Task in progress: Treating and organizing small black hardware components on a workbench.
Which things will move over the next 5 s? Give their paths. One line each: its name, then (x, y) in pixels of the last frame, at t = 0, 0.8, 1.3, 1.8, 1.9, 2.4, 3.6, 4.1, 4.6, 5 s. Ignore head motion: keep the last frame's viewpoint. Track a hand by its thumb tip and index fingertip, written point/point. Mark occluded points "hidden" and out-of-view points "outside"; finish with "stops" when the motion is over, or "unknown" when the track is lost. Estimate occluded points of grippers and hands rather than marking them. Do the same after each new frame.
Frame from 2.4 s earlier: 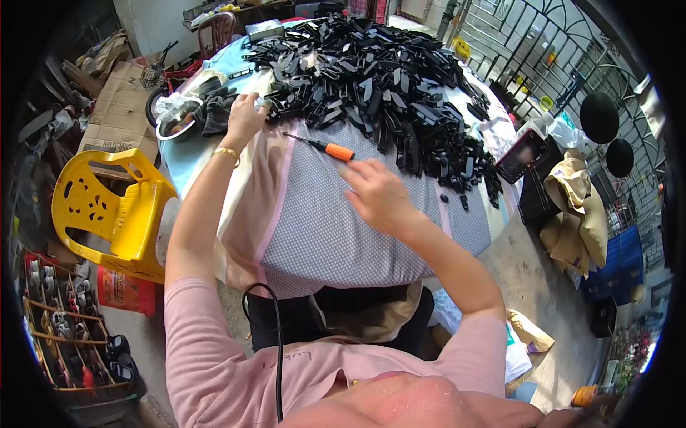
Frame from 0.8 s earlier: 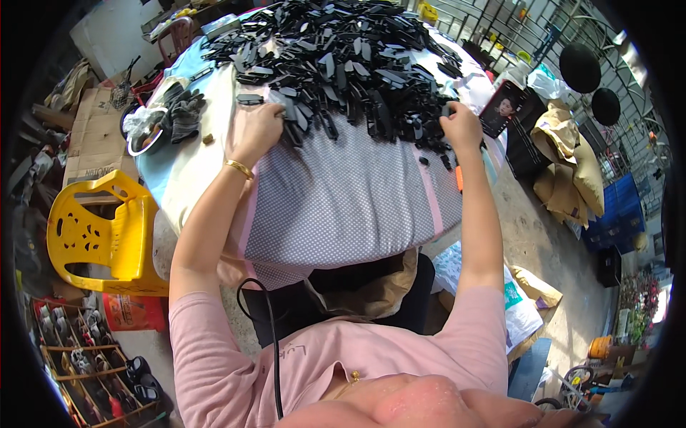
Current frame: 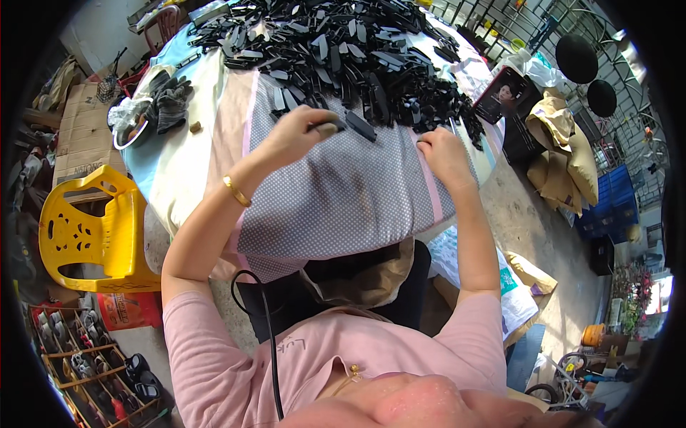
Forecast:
black plastic clip: (327, 125) (326, 124) (335, 135) (325, 135) (326, 133) (353, 155) (356, 160) stops
black plastic clip: (361, 126) (361, 126) hidden hidden hidden (348, 121) (347, 128) (336, 127) (344, 126) (339, 114)
left hand: (327, 129)/(332, 118) (326, 129)/(333, 108) (326, 125)/(337, 116) (317, 122)/(328, 113) (317, 121)/(328, 111) (333, 129)/(347, 111) (342, 122)/(347, 107) (332, 116)/(342, 104) (337, 117)/(347, 104) (333, 109)/(344, 99)
right hand: (420, 145)/(425, 140) (354, 108)/(348, 100) (347, 118)/(348, 110) (330, 135)/(333, 123) (329, 136)/(332, 121) (355, 153)/(358, 132) (354, 111)/(357, 103) (348, 123)/(347, 112) (355, 114)/(355, 103) (341, 127)/(344, 108)

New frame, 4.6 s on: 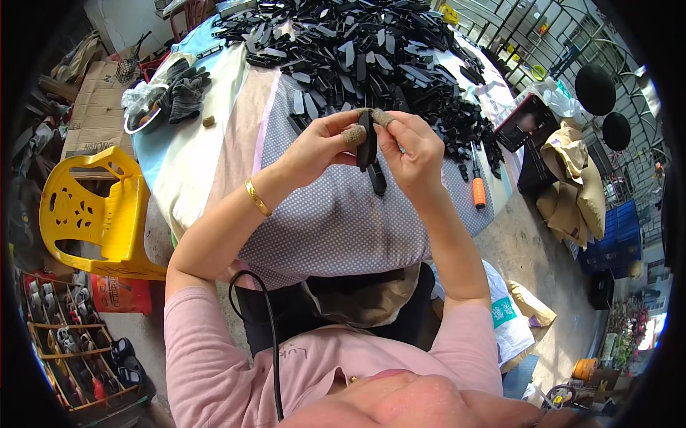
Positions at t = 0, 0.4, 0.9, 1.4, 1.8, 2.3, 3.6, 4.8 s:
black plastic clip: (367, 140) (363, 126) (380, 165) (385, 180) stops
black plastic clip: hidden hidden (344, 117) (340, 112) (337, 108) (360, 127) (364, 135) (395, 177)
left hand: (360, 129)/(371, 117) (356, 120)/(368, 110) (362, 159)/(371, 139) (340, 120)/(345, 98) (341, 118)/(340, 92) (354, 125)/(362, 119) (358, 128)/(366, 114) (281, 124)/(295, 113)
right hand: (379, 129)/(381, 116) (363, 140)/(369, 120) (382, 175)/(388, 161) (440, 129)/(449, 122) (436, 108)/(437, 105) (383, 114)/(378, 103) (377, 122)/(381, 115) (395, 176)/(397, 161)

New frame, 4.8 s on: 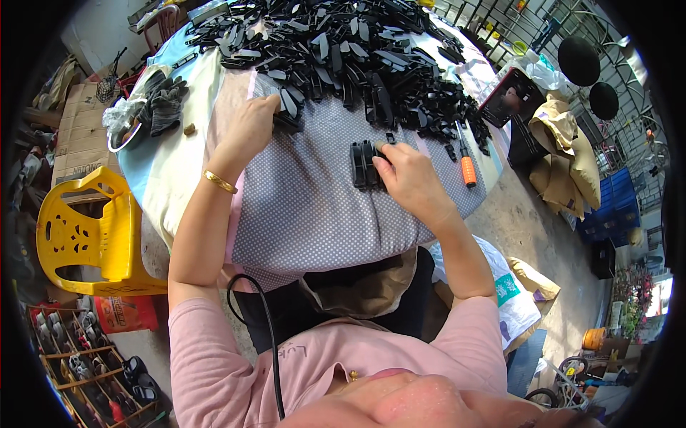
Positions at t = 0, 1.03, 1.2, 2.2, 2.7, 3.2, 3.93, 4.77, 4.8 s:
black plastic clip: (284, 121) (321, 112) (322, 110) (331, 126) (381, 107) (395, 165) stops
black plastic clip: hidden hidden hidden hidden hidden hidden (323, 113) (340, 137) (340, 137)
left hand: (261, 123)/(274, 111) (319, 108)/(323, 99) (322, 113)/(329, 99) (325, 112)/(336, 101) (310, 105)/(319, 87) (270, 114)/(285, 96) (311, 102)/(300, 96) (300, 119)/(303, 105) (299, 123)/(304, 109)
right hand: (380, 162)/(381, 147) (332, 113)/(332, 104) (337, 111)/(336, 104) (339, 124)/(343, 110) (382, 129)/(382, 105) (403, 148)/(401, 134) (408, 116)/(410, 112) (402, 92)/(400, 86) (394, 90)/(391, 83)

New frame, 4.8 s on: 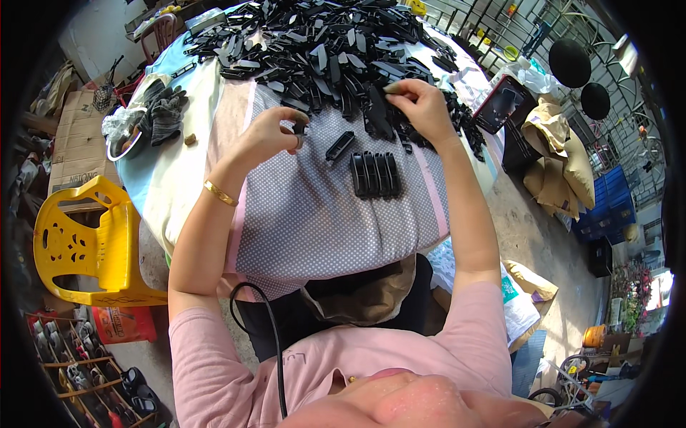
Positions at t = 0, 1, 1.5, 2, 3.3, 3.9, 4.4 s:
black plastic clip: (298, 128) (330, 135) (356, 121) (402, 174) hidden hidden (406, 177)
black plastic clip: (341, 146) (341, 146) (341, 146) (336, 134) (346, 144) (363, 141) (411, 175)
left hand: (299, 135)/(304, 121) (329, 126)/(334, 115) (333, 117)/(343, 110) (333, 146)/(329, 121) (339, 138)/(353, 129) (347, 138)/(357, 125) (292, 117)/(303, 97)
right hand: (390, 100)/(388, 94) (346, 127)/(347, 118) (363, 131)/(362, 107) (404, 172)/(405, 159) (358, 134)/(358, 124) (362, 155)/(364, 135) (415, 172)/(416, 158)

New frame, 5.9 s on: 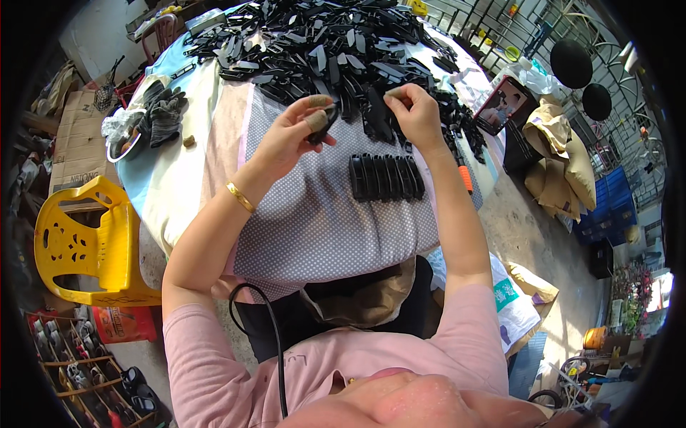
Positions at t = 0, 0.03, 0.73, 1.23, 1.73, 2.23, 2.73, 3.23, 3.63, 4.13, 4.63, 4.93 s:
black plastic clip: (323, 124) (322, 123) (339, 133) (336, 135) (345, 153) (346, 179) stops
black plastic clip: hidden hidden hidden hidden hidden hidden (283, 112) (318, 116) (329, 121) (332, 133) (355, 121) (433, 175)
left hand: (323, 114)/(331, 104) (321, 112)/(329, 104) (333, 122)/(344, 112) (330, 123)/(341, 112) (323, 123)/(324, 114) (293, 114)/(299, 92) (289, 119)/(285, 107) (314, 118)/(326, 102) (322, 120)/(327, 97) (324, 118)/(336, 108) (336, 120)/(350, 109) (341, 141)/(343, 127)
right hand: (388, 99)/(389, 95) (387, 96)/(388, 93) (355, 118)/(358, 109) (343, 136)/(344, 125) (344, 157)/(347, 135) (357, 153)/(368, 147) (416, 142)/(418, 137) (368, 106)/(366, 94) (348, 119)/(348, 108) (347, 127)/(350, 118) (357, 136)/(360, 111) (431, 172)/(432, 152)

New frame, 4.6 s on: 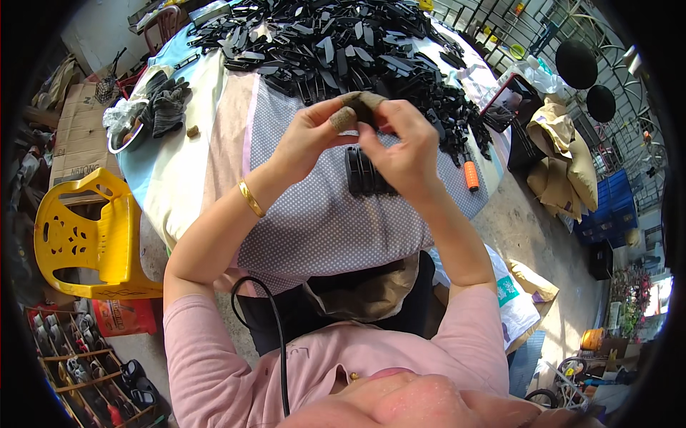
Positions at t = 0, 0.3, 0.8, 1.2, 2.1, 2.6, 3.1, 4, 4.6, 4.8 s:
black plastic clip: (364, 112) (440, 169) (432, 172) (432, 172) (432, 172) (432, 172) (432, 172) (432, 172) hidden hidden
black plastic clip: hidden hidden hidden (363, 100) (361, 129) (354, 128) (324, 148) (338, 170) stops
black plastic clip: hidden hidden hidden hidden hidden hidden hidden (379, 104) (341, 106) (340, 104)
left hand: (344, 111)/(358, 100) (348, 132)/(350, 119) (376, 121)/(391, 110) (358, 111)/(358, 103) (356, 123)/(366, 112) (353, 123)/(363, 111) (319, 137)/(327, 128) (326, 159)/(337, 145) (319, 95)/(327, 97) (316, 91)/(326, 94)
right hand: (365, 128)/(369, 102) (438, 166)/(440, 146) (434, 154)/(435, 145) (412, 141)/(417, 133) (376, 118)/(379, 110) (366, 127)/(366, 119) (432, 118)/(437, 103) (384, 103)/(380, 90) (347, 102)/(335, 95) (359, 99)/(344, 96)

